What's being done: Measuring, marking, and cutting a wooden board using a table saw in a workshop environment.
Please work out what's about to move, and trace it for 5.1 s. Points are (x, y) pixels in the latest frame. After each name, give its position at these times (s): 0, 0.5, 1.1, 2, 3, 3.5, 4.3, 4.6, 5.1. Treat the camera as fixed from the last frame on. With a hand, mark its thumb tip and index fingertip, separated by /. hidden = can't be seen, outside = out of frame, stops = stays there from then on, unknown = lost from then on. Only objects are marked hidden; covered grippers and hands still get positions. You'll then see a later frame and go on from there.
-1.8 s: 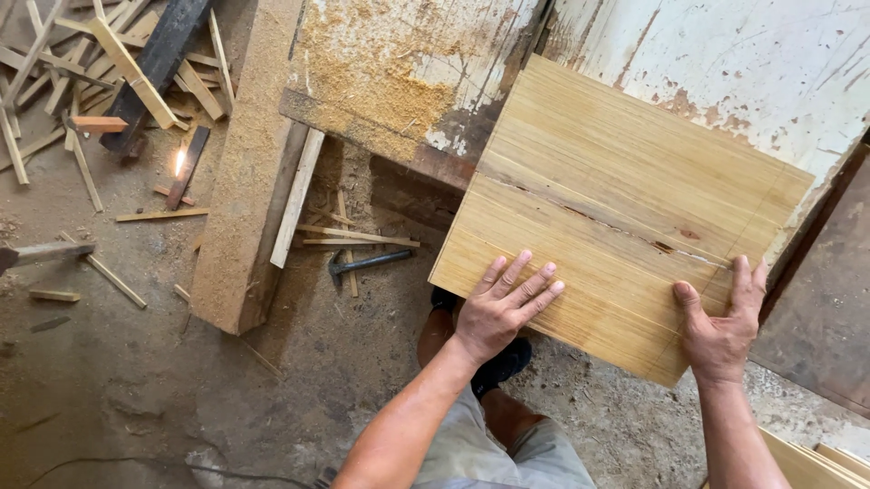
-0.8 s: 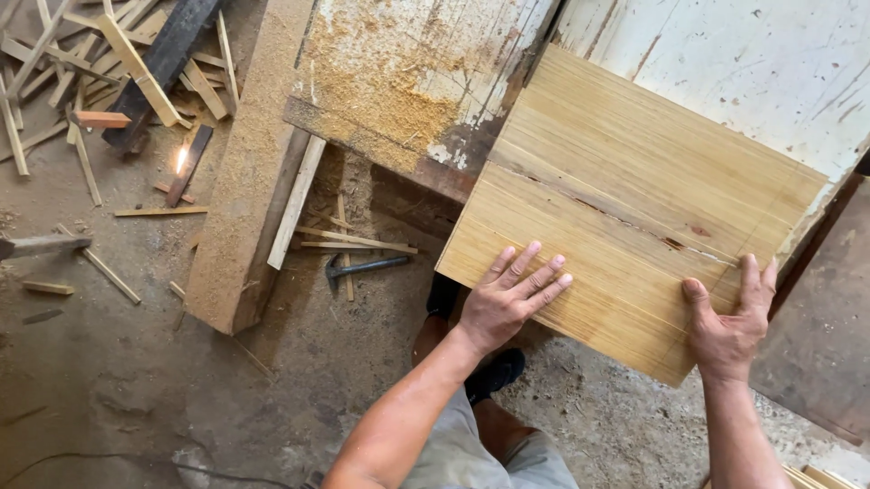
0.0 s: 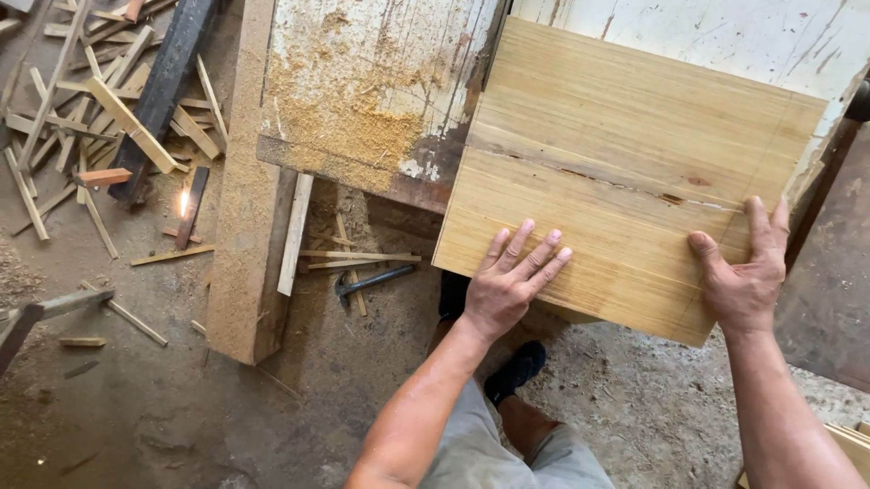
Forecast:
square wooden board: (628, 179) (633, 157) (642, 130) (647, 95) (645, 60) (660, 40) (656, 117) (656, 92) (666, 75)
left hand: (534, 273)/(567, 251) (542, 254)/(574, 232) (581, 265)/(585, 214) (591, 229)/(594, 177) (601, 209)/(607, 153) (612, 191)/(620, 131) (598, 256)/(598, 187) (596, 240)/(604, 171) (604, 223)/(616, 153)
right hand: (691, 236)/(746, 207) (697, 212)/(756, 180) (708, 177)/(766, 143) (719, 140)/(780, 106) (737, 108)/(799, 71) (760, 99)/(804, 65) (738, 170)/(806, 134) (748, 156)/(808, 122) (763, 132)/(821, 91)

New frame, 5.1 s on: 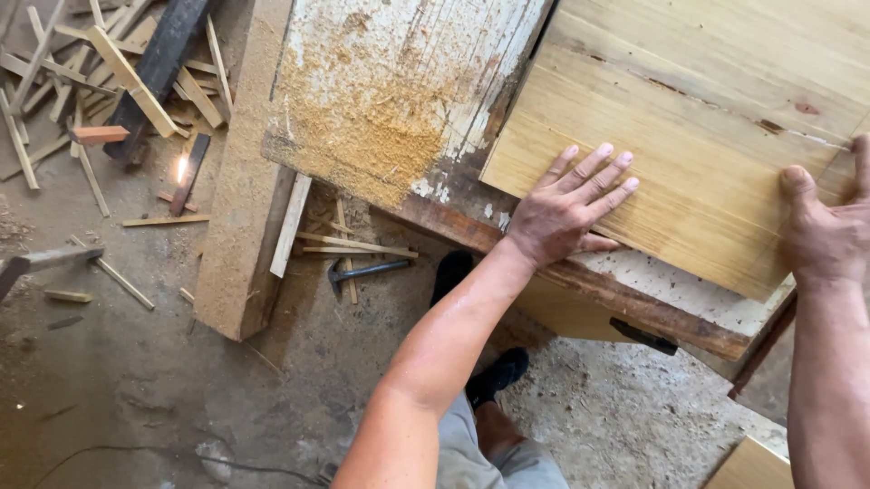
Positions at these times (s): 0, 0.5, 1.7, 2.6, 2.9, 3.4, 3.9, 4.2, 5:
square wooden board: (699, 101) (681, 129) (717, 67) (754, 36) (734, 118) (676, 239) (676, 282) (659, 300) (573, 296)
left hand: (613, 246)/(637, 178) (609, 269)/(617, 204) (638, 226)/(652, 151) (662, 202)/(679, 121) (679, 250)/(679, 197) (667, 301)/(634, 237) (655, 354)/(666, 299) (582, 384)/(624, 367) (509, 384)/(536, 365)
right hand: (788, 173)/(853, 138) (761, 204)/(824, 178) (808, 145)/outside (838, 116)/outside (788, 208)/(867, 192) (776, 321)/(804, 335) (560, 412)/(551, 396) (733, 416)/(780, 401) (592, 434)/(652, 383)

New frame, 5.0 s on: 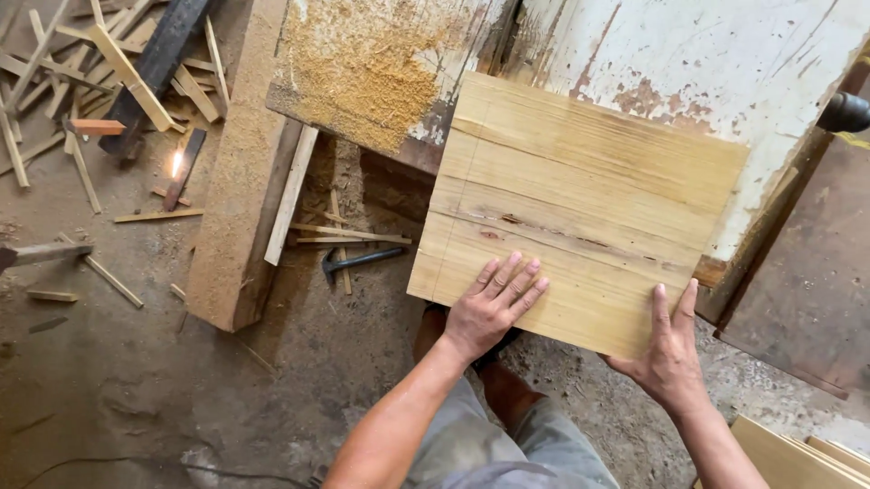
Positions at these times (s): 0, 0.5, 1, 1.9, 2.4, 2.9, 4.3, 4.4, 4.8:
right hand: (602, 359)/(657, 287) (598, 357)/(653, 285) (597, 365)/(651, 293) (602, 363)/(651, 288) (598, 369)/(648, 296) (595, 369)/(646, 296) (587, 368)/(638, 296) stops

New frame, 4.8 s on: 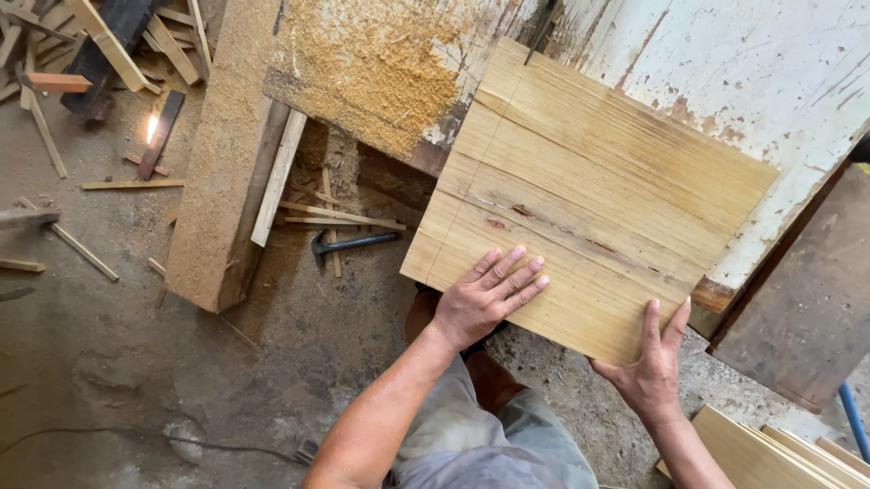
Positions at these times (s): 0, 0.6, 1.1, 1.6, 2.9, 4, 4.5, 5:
square wooden board: (587, 201) (580, 215) (586, 205) (587, 201) (602, 181) (612, 159) (617, 145) (613, 162)
left hand: (516, 295)/(549, 274) (507, 307)/(540, 289) (511, 301)/(543, 280) (513, 296)/(546, 276) (524, 276)/(557, 253) (532, 263)/(567, 239) (544, 279)/(569, 240) (541, 260)/(580, 245)
right hand: (592, 365)/(654, 300) (582, 380)/(644, 318) (584, 371)/(650, 312) (585, 368)/(652, 306) (598, 346)/(667, 278) (606, 330)/(677, 265) stops

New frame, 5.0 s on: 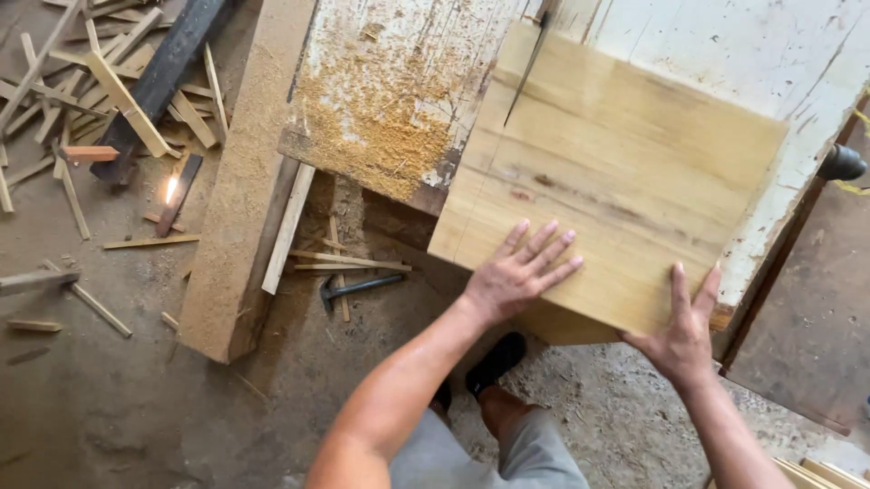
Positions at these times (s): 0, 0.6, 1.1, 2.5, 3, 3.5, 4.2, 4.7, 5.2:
square wooden board: (608, 179) (582, 221) (606, 195) (620, 157) (627, 138) (643, 118) (646, 110) (654, 89) (658, 76)
left hand: (546, 272)/(581, 256) (519, 319)/(553, 303) (536, 296)/(572, 278) (556, 293)/(580, 246) (563, 275)/(587, 227) (574, 260)/(587, 213) (583, 251)/(594, 201) (594, 234)/(600, 182) (601, 219)/(607, 167)
right hand: (614, 339)/(677, 267) (650, 264)/(718, 235) (678, 236)/(741, 212) (692, 188)/(739, 167) (702, 171)/(741, 147) (715, 162)/(754, 132) (720, 144)/(758, 116) (728, 125)/(764, 98) (734, 100)/(772, 73)

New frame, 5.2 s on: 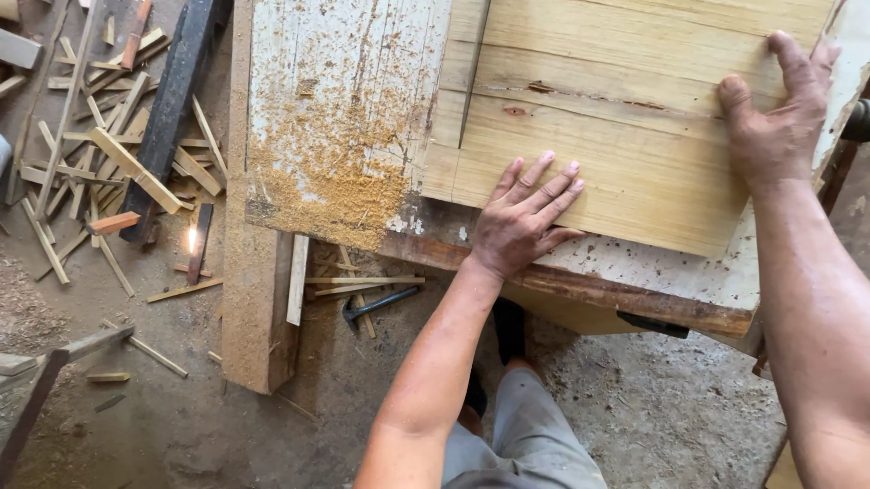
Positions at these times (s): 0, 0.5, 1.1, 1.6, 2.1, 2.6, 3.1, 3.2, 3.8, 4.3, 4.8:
square wooden board: (625, 71) (636, 51) (633, 36) (647, 35) (648, 112) (577, 267) (564, 272) (567, 266) (585, 227) (612, 170) (624, 107)
left hand: (583, 238)/(581, 181) (593, 218)/(594, 159) (597, 210)/(596, 148) (598, 208)/(603, 144) (584, 271)/(587, 219) (513, 377)/(527, 351) (504, 379)/(519, 359) (502, 374)/(519, 353) (514, 341)/(531, 317) (557, 319)/(553, 268) (573, 263)/(569, 208)
right hand: (722, 81)/(766, 41) (751, 73)/(786, 29) (753, 54)/(791, 8) (773, 44)/(816, 6) (752, 142)/(796, 104) (657, 286)/(699, 256) (643, 300)/(684, 271) (646, 297)/(687, 267) (661, 252)/(705, 222) (685, 194)/(730, 162) (721, 138)/(757, 94)

